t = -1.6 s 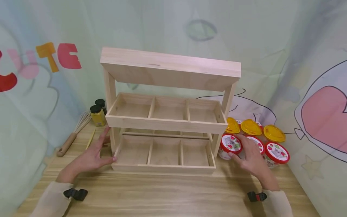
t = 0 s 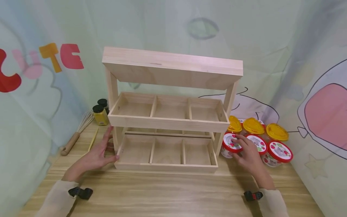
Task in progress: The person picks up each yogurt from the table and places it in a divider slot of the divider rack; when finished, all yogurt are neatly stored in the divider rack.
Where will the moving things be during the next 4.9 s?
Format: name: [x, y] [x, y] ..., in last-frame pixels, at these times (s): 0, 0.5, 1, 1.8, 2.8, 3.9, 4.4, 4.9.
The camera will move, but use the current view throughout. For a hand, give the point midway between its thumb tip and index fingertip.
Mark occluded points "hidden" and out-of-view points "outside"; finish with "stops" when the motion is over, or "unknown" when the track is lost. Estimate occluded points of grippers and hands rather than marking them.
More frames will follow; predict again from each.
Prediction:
red-lidded yogurt cup: [231, 146] [233, 146] [235, 147] [236, 150] [222, 150] [207, 149] [201, 148] [192, 149]
right hand: [225, 148] [226, 148] [229, 149] [229, 153] [217, 153] [201, 152] [196, 152] [187, 152]

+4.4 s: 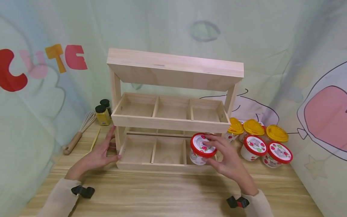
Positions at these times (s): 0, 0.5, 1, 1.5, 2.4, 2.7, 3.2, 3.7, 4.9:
red-lidded yogurt cup: [202, 148] [194, 149] [182, 149] [173, 148] [160, 147] [156, 146] [150, 145] [144, 145] [139, 148]
right hand: [197, 152] [188, 152] [178, 151] [169, 151] [155, 149] [151, 148] [146, 147] [140, 147] [135, 151]

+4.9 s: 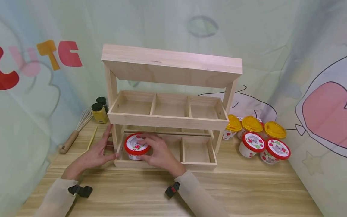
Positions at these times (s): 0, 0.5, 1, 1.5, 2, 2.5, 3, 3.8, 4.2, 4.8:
right hand: [133, 149] [131, 153] [134, 153] [147, 152] [163, 151] [178, 151] [191, 151] [214, 147] [226, 145] [236, 143]

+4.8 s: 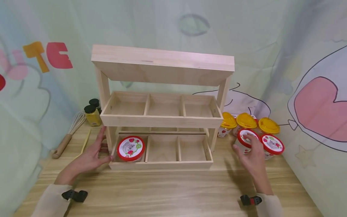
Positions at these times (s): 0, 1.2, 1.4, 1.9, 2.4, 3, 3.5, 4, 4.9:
red-lidded yogurt cup: [247, 141] [246, 141] [246, 141] [246, 141] [246, 141] [244, 141] [243, 140] [238, 140] [232, 142]

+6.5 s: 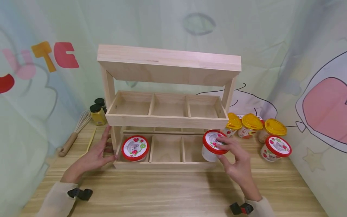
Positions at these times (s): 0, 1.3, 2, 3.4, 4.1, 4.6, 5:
red-lidded yogurt cup: [215, 145] [194, 143] [177, 143] [169, 149] stops
right hand: [210, 150] [190, 149] [175, 149] [166, 158] [174, 152] [187, 149] [196, 148]

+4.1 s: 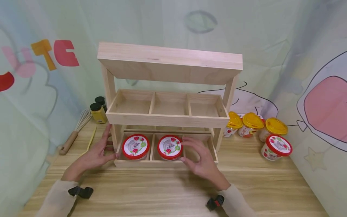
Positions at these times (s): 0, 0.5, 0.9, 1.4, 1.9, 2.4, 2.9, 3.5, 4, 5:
right hand: [175, 151] [188, 148] [196, 147] [207, 146] [217, 144] [225, 141] [234, 140] [248, 138] [259, 137] [267, 140]

